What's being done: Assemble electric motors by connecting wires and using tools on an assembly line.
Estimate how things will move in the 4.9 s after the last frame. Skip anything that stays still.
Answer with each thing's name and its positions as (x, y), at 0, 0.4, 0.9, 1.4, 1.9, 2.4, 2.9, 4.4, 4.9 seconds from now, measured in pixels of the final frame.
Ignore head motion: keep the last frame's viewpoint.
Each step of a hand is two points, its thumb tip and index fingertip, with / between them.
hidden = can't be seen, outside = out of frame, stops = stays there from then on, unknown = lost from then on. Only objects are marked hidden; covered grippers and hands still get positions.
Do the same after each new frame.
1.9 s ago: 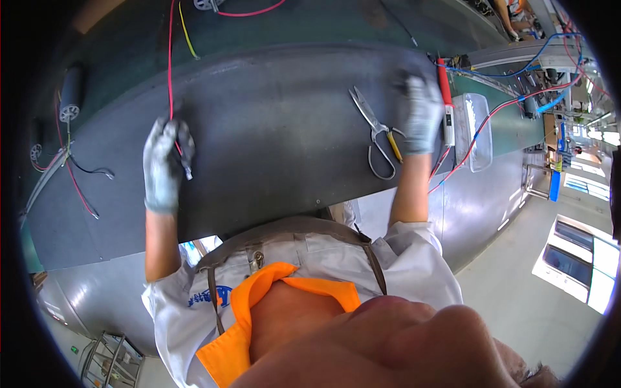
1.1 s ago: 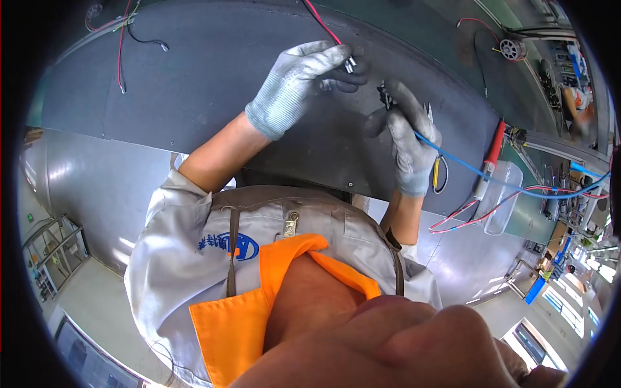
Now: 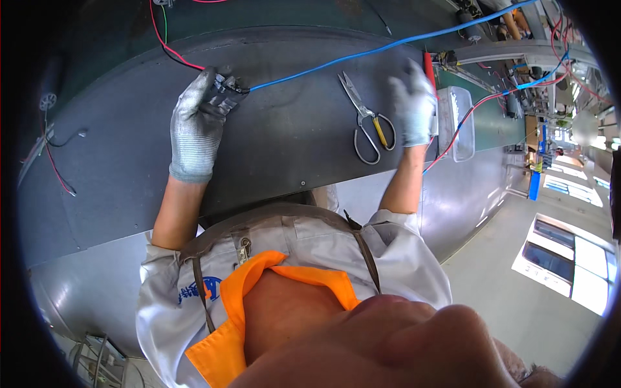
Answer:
gray cylindrical motor with wires: outside outside outside outside outside outside outside (164, 2) hidden
gray cylindrical motor with wires: hidden outside outside outside outside outside outside (239, 138) (239, 138)
blue test cable with black clip: (330, 64) (342, 70) (350, 58) (357, 58) (353, 66) hidden hidden (444, 74) (444, 74)
red and white test probe: (431, 85) (387, 48) (231, 6) (394, 50) (432, 86) stops
left hand: (199, 78)/(218, 68) (204, 80)/(220, 66) (209, 83)/(226, 73) (203, 80)/(219, 68) (119, 103)/(114, 102) (207, 73)/(201, 44) (210, 73)/(208, 53) (168, 16)/outside outside
right hand: (390, 88)/(406, 70) (399, 72)/(404, 55) (259, 8)/outside (406, 73)/(407, 52) (320, 84)/(303, 76) outside outside (236, 80)/(220, 73) (295, 118)/(306, 109)

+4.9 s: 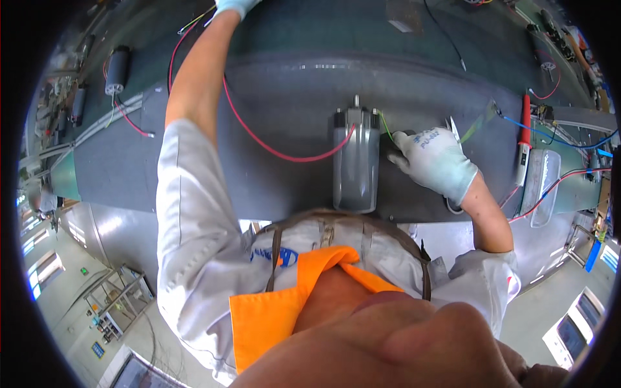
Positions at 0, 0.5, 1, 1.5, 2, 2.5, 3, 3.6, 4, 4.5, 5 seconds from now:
gray cylindrical motor with wires: (356, 162) (355, 161) (333, 157) (334, 179) (346, 186) (353, 199) (339, 200) (344, 195) (348, 196) (354, 200) (359, 197)
white cable tie: hidden hidden hidden hidden hidden (370, 197) (338, 169) (367, 136) (372, 140) (375, 146) (389, 140)
left hand: outside (320, 127)/(325, 119) (316, 124)/(295, 127) (310, 139)/(310, 127) (327, 147)/(321, 137) (339, 151)/(311, 167) (334, 145)/(332, 161) (349, 143)/(348, 136) (357, 144)/(357, 137) (365, 151)/(370, 133) (362, 162)/(364, 154)
right hand: (399, 154)/(410, 148) (373, 208)/(370, 198) (282, 207)/(274, 199) (457, 165)/(460, 145) (536, 155)/(538, 159) (404, 191)/(388, 171) (355, 186)/(344, 171) (378, 150)/(379, 112) (387, 146)/(381, 110) (390, 147)/(390, 134) (450, 105)/(448, 103)

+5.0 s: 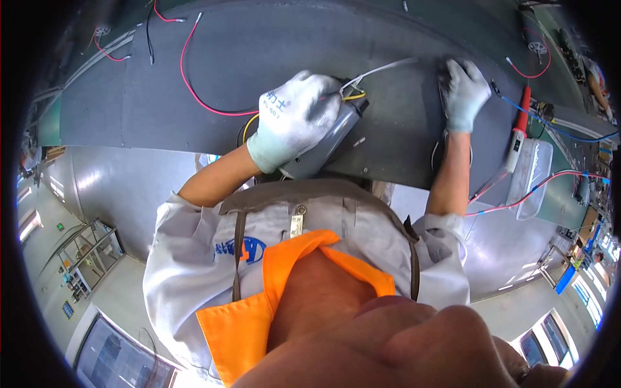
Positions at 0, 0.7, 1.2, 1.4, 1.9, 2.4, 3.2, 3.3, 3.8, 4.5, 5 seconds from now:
gray cylindrical motor with wires: (326, 135) (325, 138) (317, 138) (319, 147) (319, 143) (322, 139) (322, 139) (322, 139) (326, 135) outside outside
scissors with yellow handle wrap: (446, 131) (446, 131) (446, 131) (446, 131) (444, 139) (419, 138) (396, 135) (407, 137) (382, 122) (407, 51) (432, 85)
white cable tie: (367, 75) (367, 80) (366, 107) (355, 101) (407, 90) (376, 74) (366, 79) (340, 83) (362, 116) hidden hidden
left hand: (334, 97)/(337, 87) (352, 102)/(347, 94) (326, 116)/(339, 102) (329, 131)/(346, 114) (381, 104)/(381, 91) (358, 55)/(386, 47) (344, 44)/(362, 35) (335, 46)/(353, 54) (311, 177)/(315, 109) outside (227, 11)/(234, 9)
right hand: (443, 62)/(441, 60) (382, 71)/(376, 64) (375, 85)/(369, 77) (333, 39)/(325, 42) (431, 179)/(450, 157) (407, 171)/(420, 130) (393, 163)/(408, 129) (397, 159)/(413, 128) (378, 137)/(388, 109) (397, 68)/(419, 45) (544, 119)/(543, 113)

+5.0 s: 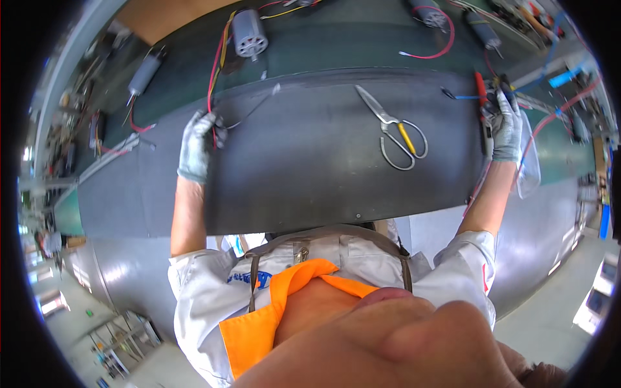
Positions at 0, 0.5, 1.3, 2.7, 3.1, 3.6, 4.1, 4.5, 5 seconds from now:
gray cylindrical motor with wires: (248, 34) (248, 34) (248, 34) (248, 34) (248, 34) (248, 34) (211, 35) (191, 59) (191, 59)
gray cylindrical motor with wires: hidden hidden hidden outside outside outside outside outside (356, 166)
blue test cable with black clip: (477, 97) (414, 170) (394, 148) (353, 113) (368, 101) (352, 133) (496, 84) stops
red and white test probe: (483, 110) (483, 110) (483, 110) (286, 63) (383, 81) (478, 124) stops
scissors with yellow handle wrap: (387, 120) (387, 120) (387, 120) (387, 120) (387, 120) (387, 120) (423, 96) (437, 93) (440, 99)
left hand: (211, 116)/(216, 113) (287, 156)/(296, 157) (299, 128)/(314, 123) (277, 126)/(293, 115) (278, 129)/(289, 123) (240, 128)/(247, 130) (237, 46)/(223, 24) (281, 2)/outside (326, 169)/(367, 143)
right hand: (493, 91)/(492, 85) (326, 174)/(314, 158) (335, 148)/(322, 114) (300, 68)/(294, 55) (402, 96)/(397, 77) (330, 154)/(317, 136) (419, 113)/(423, 93) (430, 113)/(438, 94) (429, 108)/(435, 95)

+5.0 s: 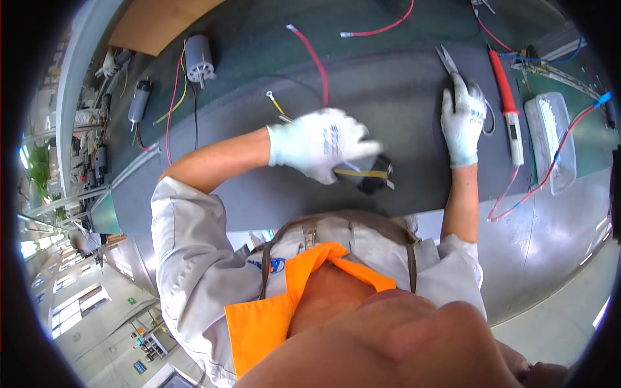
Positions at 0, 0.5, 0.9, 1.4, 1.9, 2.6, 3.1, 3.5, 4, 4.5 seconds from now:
gray cylindrical motor with wires: (355, 167) (352, 166) (391, 142) (325, 163) (325, 170) (306, 190) (324, 177) (318, 185) (313, 186) (305, 198)
left hand: (329, 167)/(372, 136) (336, 165)/(353, 110) (372, 124)/(381, 54) (278, 195)/(267, 155) (310, 192)/(310, 118) (246, 220)/(265, 209) (318, 172)/(310, 126) (299, 187)/(311, 145) (291, 158)/(308, 154) (276, 184)/(282, 187)
right hand: (447, 90)/(453, 74) (370, 206)/(373, 170) (405, 176)/(433, 150) (357, 171)/(350, 122) (353, 175)/(325, 143) (318, 177)/(306, 129) (234, 231)/(218, 224) (239, 248)/(236, 243) (502, 170)/(502, 148) (539, 100)/(538, 93)

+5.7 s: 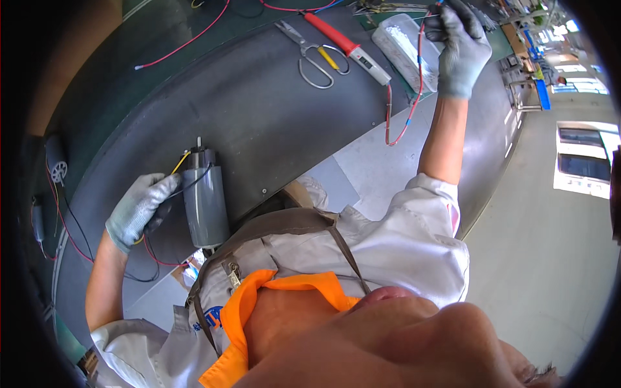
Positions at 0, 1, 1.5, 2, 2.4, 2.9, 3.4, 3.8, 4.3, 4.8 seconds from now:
gray cylindrical motor with wires: (205, 201) (198, 203) (204, 206) (211, 209) (213, 208) (212, 208) (215, 208) stops
white cable tie: hidden (180, 196) (174, 158) (199, 151) (206, 142) (208, 147) (217, 144) (220, 150) (210, 134) (215, 156)
left hand: (178, 172)/(171, 200) (169, 171)/(177, 193) (179, 166)/(184, 163) (197, 168)/(197, 162) (202, 158)/(203, 150) (202, 159)/(202, 151) (210, 157)/(209, 147) (201, 166)/(194, 146) (203, 170)/(199, 163) (204, 189)/(204, 176)
right hand: (441, 13)/outside (205, 196)/(189, 194) (200, 174)/(189, 162) (201, 149)/(190, 125) (206, 150)/(194, 130) (205, 142)/(203, 119) (213, 150)/(202, 135) (234, 132)/(232, 129) (223, 106)/(221, 106) (182, 130)/(189, 138)

